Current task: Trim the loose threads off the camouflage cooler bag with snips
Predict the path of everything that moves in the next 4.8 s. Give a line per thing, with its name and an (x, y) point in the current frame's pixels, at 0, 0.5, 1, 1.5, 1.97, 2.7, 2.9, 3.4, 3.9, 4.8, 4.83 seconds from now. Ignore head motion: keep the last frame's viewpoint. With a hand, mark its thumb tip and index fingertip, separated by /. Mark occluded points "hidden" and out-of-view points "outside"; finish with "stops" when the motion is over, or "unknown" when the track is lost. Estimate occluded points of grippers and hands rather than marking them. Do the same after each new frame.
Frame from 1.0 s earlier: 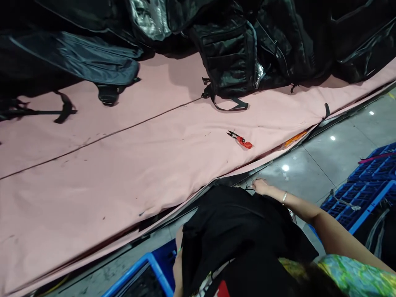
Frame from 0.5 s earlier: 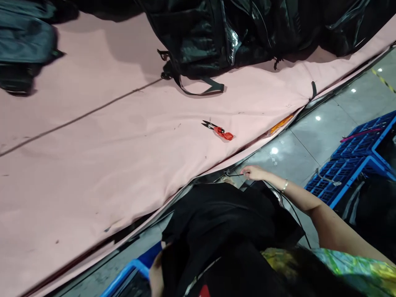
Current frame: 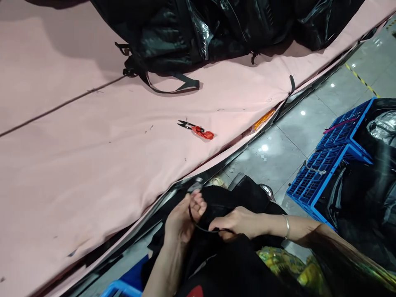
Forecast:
black charging cable: (201, 229) (216, 229) (222, 227) (209, 232) (202, 239) (188, 250) (189, 250) (182, 245) (179, 249) (175, 243) (175, 243)
left hand: (192, 198)/(197, 194) (205, 212)/(209, 210) (204, 212)/(211, 210) (189, 220)/(197, 214) (178, 224)/(184, 214) (167, 229)/(178, 222) (168, 229)/(178, 222) (146, 235)/(158, 226) (143, 242)/(154, 230) (150, 238)/(156, 231) (146, 239)/(154, 232)
right hand: (222, 234)/(213, 231) (203, 201)/(199, 206) (207, 199)/(206, 201) (194, 209)/(197, 207) (194, 208)/(195, 205) (176, 216)/(178, 220) (176, 215)/(180, 216) (173, 208)/(183, 206) (156, 225)/(166, 221) (157, 223)/(165, 222) (158, 222)/(166, 220)

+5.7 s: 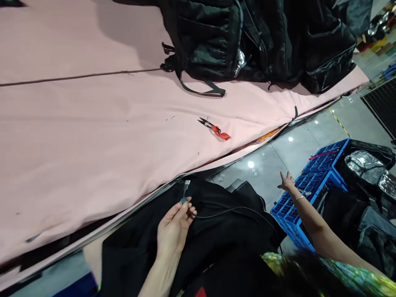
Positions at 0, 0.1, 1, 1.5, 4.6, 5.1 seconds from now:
black charging cable: (226, 211) (229, 209) (242, 206) (243, 222) hidden hidden
left hand: (190, 205)/(189, 201) (194, 203)/(192, 199) (238, 199)/(233, 196) (237, 199)/(232, 196) unknown
right hand: (276, 182)/(280, 175) (275, 183)/(280, 174) (232, 181)/(224, 184) (271, 204)/(273, 204) unknown

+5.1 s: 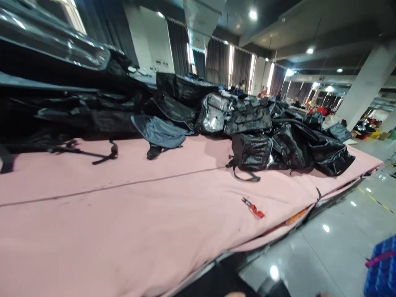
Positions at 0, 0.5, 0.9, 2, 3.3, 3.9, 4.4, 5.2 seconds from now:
black charging cable: hidden hidden hidden outside (273, 280) (274, 279) (275, 277) (269, 288)
white power bank: hidden (313, 285) (344, 279) (297, 251) (250, 261) (252, 260) (252, 259) (250, 261)

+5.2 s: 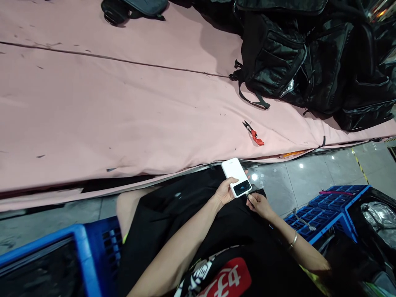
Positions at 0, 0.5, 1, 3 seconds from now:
white power bank: (236, 177) (236, 178) (246, 175) hidden
left hand: (239, 181)/(245, 171) (239, 181)/(245, 173) (248, 180)/(252, 178) (247, 177)/(252, 177)
right hand: (248, 196)/(249, 205) (247, 192)/(248, 202) (248, 190)/(251, 176) (267, 212)/(265, 210)

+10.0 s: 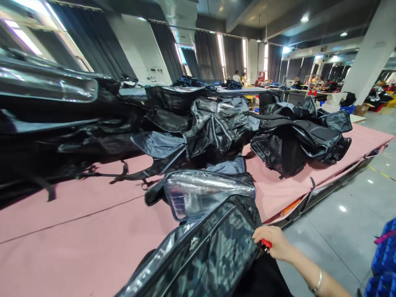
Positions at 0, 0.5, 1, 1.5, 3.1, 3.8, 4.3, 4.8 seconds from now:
red thread snips: (265, 243) (278, 215) (274, 219) (279, 224) (149, 282) (192, 220) (255, 240) (240, 281)
camouflage cooler bag: (207, 247) (213, 281) (223, 271) (229, 278) outside outside outside (209, 286)
right hand: (269, 244)/(256, 244) (270, 216)/(268, 210) (264, 221)/(268, 217) (270, 224)/(275, 223) (136, 296)/(151, 278) (178, 233)/(190, 227) (246, 244)/(247, 240) (243, 265)/(243, 276)

